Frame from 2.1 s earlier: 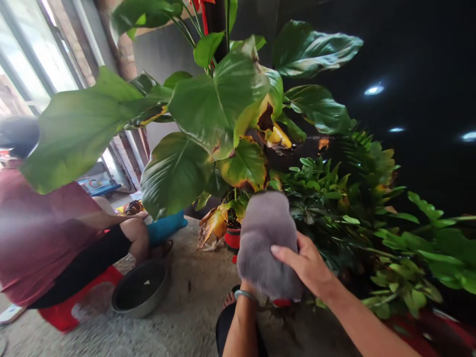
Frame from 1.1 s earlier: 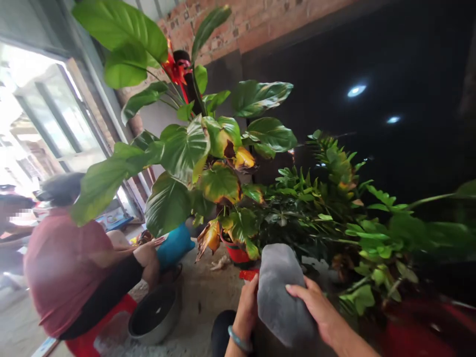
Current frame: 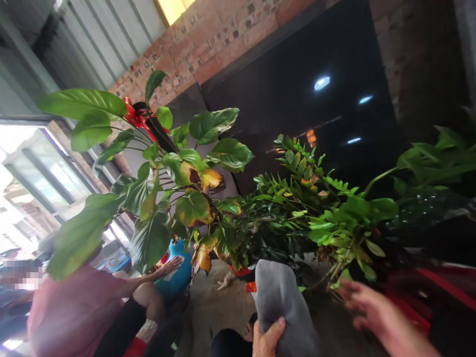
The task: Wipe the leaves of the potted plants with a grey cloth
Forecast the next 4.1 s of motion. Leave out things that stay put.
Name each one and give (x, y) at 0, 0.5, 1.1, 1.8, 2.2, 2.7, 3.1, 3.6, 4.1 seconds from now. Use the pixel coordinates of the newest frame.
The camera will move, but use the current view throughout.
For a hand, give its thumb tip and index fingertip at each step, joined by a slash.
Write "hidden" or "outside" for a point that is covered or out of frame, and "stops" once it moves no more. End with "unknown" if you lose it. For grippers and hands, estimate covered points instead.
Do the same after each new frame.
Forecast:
grey cloth: (283, 305) (275, 309) (275, 249) (254, 217) (281, 260) (286, 281) (286, 274) (281, 287) (256, 278)
left hand: (279, 314)/(274, 313) (270, 318)/(268, 313) (279, 255)/(275, 251) (255, 218)/(252, 217) (279, 261)/(278, 254) (283, 273)/(281, 267) (286, 270)/(284, 263) (280, 292)/(276, 283) (256, 274)/(253, 272)
right hand: (349, 289)/(340, 279) (317, 234)/(334, 242) (317, 241)/(329, 250) (316, 241)/(328, 248) (320, 244)/(334, 252) (321, 244)/(333, 251) (321, 246)/(337, 254) (319, 247)/(335, 255) (319, 255)/(333, 258)

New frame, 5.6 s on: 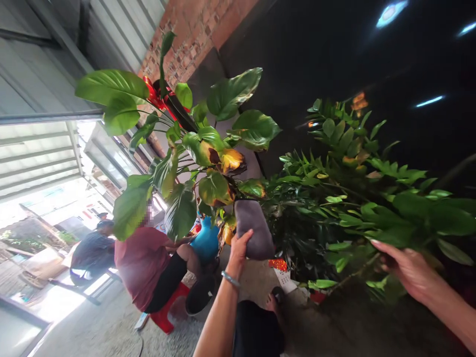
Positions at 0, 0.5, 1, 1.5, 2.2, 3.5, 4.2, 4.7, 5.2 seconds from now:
grey cloth: (254, 229) (253, 226) (266, 261) (287, 227) (301, 208) (310, 286) (297, 245) (317, 236) (332, 242)
left hand: (257, 231)/(255, 230) (254, 228)/(251, 226) (264, 259)/(265, 255) (284, 230)/(282, 225) (307, 215)/(300, 213) (303, 284)/(302, 274) (297, 252)/(293, 245) (320, 238)/(311, 233) (333, 243)/(325, 236)
right hand: (367, 248)/(378, 249) (369, 247)/(381, 249) (380, 245)/(390, 249) (391, 253)/(401, 256) (380, 251)/(390, 259) (381, 253)/(388, 255) (374, 258)/(386, 264) (361, 244)/(372, 252) (368, 242)/(380, 249)

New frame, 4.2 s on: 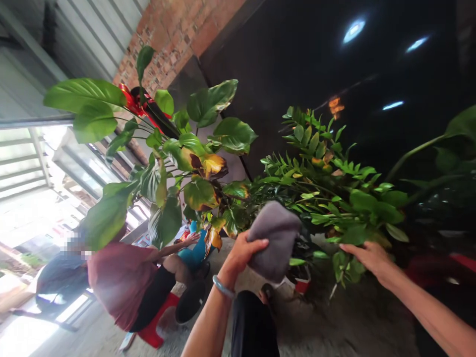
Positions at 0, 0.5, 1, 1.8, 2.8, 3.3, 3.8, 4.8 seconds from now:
grey cloth: (273, 240) (287, 231) (301, 234) (312, 261) (297, 239) (278, 239) (260, 231) (233, 227)
left hand: (272, 246)/(270, 241) (288, 232)/(284, 228) (300, 235)/(296, 230) (308, 261)/(306, 254) (297, 246)/(293, 241) (278, 249)/(275, 246) (260, 234)/(260, 233) (229, 229)/(229, 229)
right hand: (339, 245)/(348, 250) (329, 235)/(338, 241) (334, 232)/(343, 237) (335, 234)/(344, 239) (333, 234)/(342, 235) (333, 238)/(340, 236) (334, 238)/(340, 236) (335, 241)/(341, 235)

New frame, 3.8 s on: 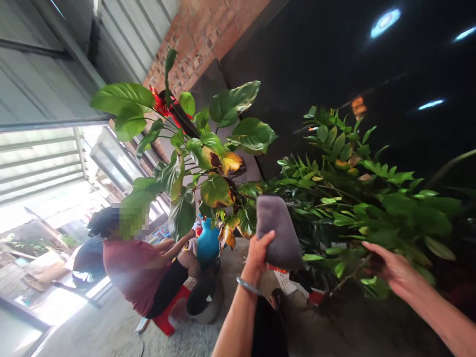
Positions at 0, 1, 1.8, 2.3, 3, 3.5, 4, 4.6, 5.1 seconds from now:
grey cloth: (277, 232) (249, 226) hidden hidden (302, 280) (300, 260) (306, 246) (322, 275) (353, 265)
left hand: (279, 235)/(277, 234) (245, 227)/(245, 228) unknown
right hand: (361, 247)/(368, 246) (361, 251)/(368, 244) (361, 251)/(368, 245) (361, 253)/(369, 246) (360, 250)/(366, 247) (361, 250)/(367, 250) (361, 249)/(368, 250) (358, 250)/(368, 252) (357, 251)/(376, 258)

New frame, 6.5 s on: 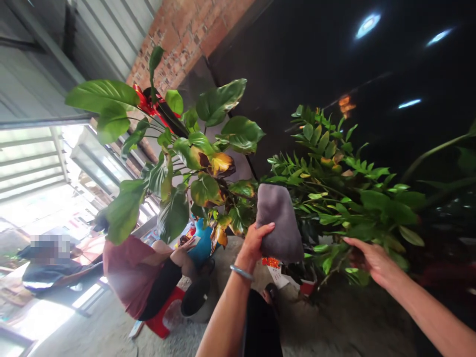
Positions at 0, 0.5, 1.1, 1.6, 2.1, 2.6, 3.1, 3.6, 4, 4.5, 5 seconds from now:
grey cloth: (278, 222) (260, 221) (268, 250) (251, 235) (244, 225) (248, 226) (266, 220) (304, 247) (308, 253) (311, 239) (312, 230)
left hand: (281, 231)/(279, 228) (266, 233)/(262, 231) (265, 250)/(262, 248) (253, 238)/(250, 237) (247, 229)/(245, 228) (247, 232)/(247, 229) (265, 228)/(263, 224) (295, 243)/(294, 236) (307, 245)/(307, 239) (310, 231)/(306, 227) (311, 225)/(306, 223)

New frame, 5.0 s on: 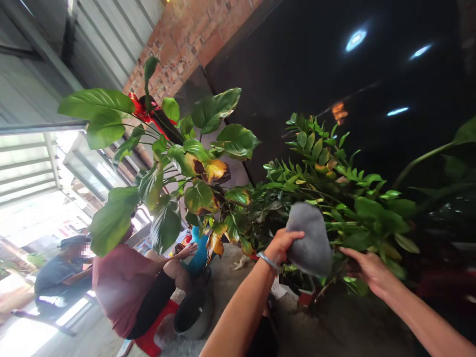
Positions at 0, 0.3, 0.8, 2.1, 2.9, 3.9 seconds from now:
grey cloth: (308, 239) (311, 250) (314, 261) (293, 221) (295, 294) (273, 289)
left hand: (307, 234)/(302, 231) (304, 248)/(305, 240) (311, 262)/(307, 255) (296, 231)/(291, 228) (293, 292)/(290, 283) (268, 274)/(266, 274)

